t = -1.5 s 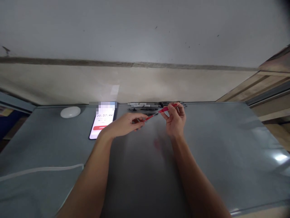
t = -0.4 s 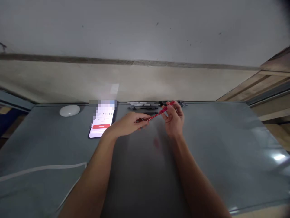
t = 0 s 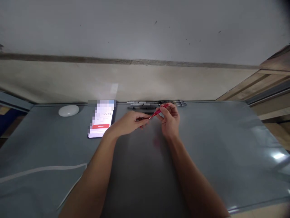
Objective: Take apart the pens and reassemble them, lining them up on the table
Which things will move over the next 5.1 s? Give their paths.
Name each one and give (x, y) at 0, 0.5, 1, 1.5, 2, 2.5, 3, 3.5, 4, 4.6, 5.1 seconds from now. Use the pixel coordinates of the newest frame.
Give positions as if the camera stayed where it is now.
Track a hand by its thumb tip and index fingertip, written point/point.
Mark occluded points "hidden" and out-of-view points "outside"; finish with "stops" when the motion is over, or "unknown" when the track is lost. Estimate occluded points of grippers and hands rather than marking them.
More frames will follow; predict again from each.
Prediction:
red pen: (153, 115) (153, 116) (154, 118) (156, 120) (154, 118) (156, 120) (155, 119) (154, 119) (156, 122) (155, 118) (155, 120)
left hand: (150, 121)/(153, 121) (152, 120)/(154, 123) (152, 121)/(153, 127) (155, 124)/(154, 128) (153, 121)/(154, 125) (156, 123)/(156, 126) (154, 123)/(154, 128) (155, 122)/(155, 124) (156, 126)/(156, 133) (154, 122)/(154, 127) (155, 123)/(156, 127)
right hand: (163, 108)/(167, 106) (161, 108)/(165, 106) (164, 109)/(166, 107) (166, 110)/(168, 110) (164, 109)/(167, 107) (166, 110)/(169, 110) (165, 111)/(168, 108) (163, 109)/(167, 109) (167, 113)/(169, 111) (165, 110)/(166, 108) (164, 111)/(168, 110)

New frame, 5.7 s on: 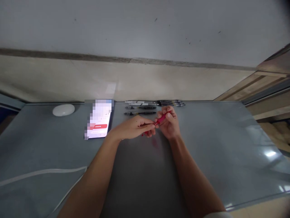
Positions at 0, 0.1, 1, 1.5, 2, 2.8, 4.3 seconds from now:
red pen: (156, 124) (156, 124) (156, 122) (153, 118) stops
left hand: (156, 127)/(155, 136) (156, 127)/(155, 135) (155, 125)/(154, 132) (153, 122)/(155, 122) (153, 123)/(155, 127) (154, 123)/(156, 127) (154, 121)/(156, 121)
right hand: (167, 114)/(167, 113) (167, 114)/(167, 113) (166, 113)/(168, 112) (162, 110)/(166, 109) (166, 110)/(168, 109) stops

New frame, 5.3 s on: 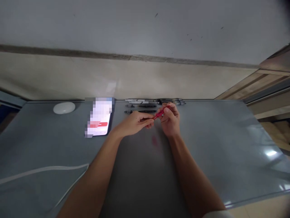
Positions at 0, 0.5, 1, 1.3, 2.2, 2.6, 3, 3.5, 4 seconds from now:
red pen: (154, 117) (155, 118) (155, 121) (156, 121) (144, 110) (139, 112) (141, 118) (161, 115) (168, 116)
left hand: (154, 121)/(155, 127) (155, 121)/(156, 126) (155, 124)/(155, 133) (155, 125)/(155, 131) (147, 117)/(148, 112) (146, 116)/(145, 113) (147, 120)/(146, 119) (144, 127)/(145, 120) (149, 128)/(148, 119)
right hand: (165, 110)/(168, 108) (166, 109)/(168, 109) (166, 112)/(168, 110) (167, 110)/(169, 110) (163, 117)/(161, 111) (156, 125)/(154, 121) (159, 125)/(156, 120) (181, 109)/(177, 109) (188, 114)/(182, 118)

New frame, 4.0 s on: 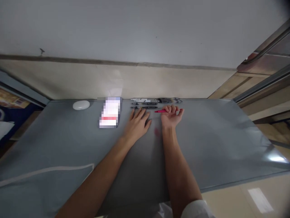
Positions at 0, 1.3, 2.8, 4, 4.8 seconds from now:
right hand: (184, 108)/(178, 111) (179, 103)/(174, 110) (183, 104)/(174, 111) (179, 103)/(173, 111) (181, 103)/(174, 109)

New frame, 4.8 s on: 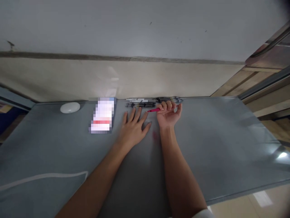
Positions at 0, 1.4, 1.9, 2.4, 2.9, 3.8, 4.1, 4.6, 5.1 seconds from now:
red pen: (162, 110) (161, 109) (161, 110) (162, 109) (162, 112) (150, 119) (150, 119) (168, 104) (168, 103)
right hand: (182, 103)/(174, 110) (180, 104)/(175, 110) (180, 104)/(174, 111) (184, 105)/(175, 111) (183, 107)/(173, 113) (157, 118)/(151, 114) (156, 120)/(151, 116) (170, 106)/(165, 104) (169, 104)/(165, 103)

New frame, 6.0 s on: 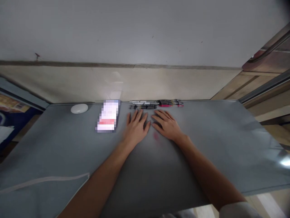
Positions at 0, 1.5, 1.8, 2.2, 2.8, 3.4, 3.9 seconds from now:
black pen: (143, 108) (146, 110) (146, 111) (152, 118) stops
left hand: (150, 123)/(148, 114) (143, 112)/(147, 110) (146, 112)/(149, 110) (154, 117)/(156, 119) (154, 119)/(155, 117) (154, 121)/(155, 123) (155, 122)/(155, 125)
right hand: (154, 125)/(151, 117) (156, 122)/(151, 117) (159, 115)/(156, 112) (163, 106)/(162, 106) (161, 106)/(164, 106) (158, 108)/(160, 107) (159, 108)/(160, 107)

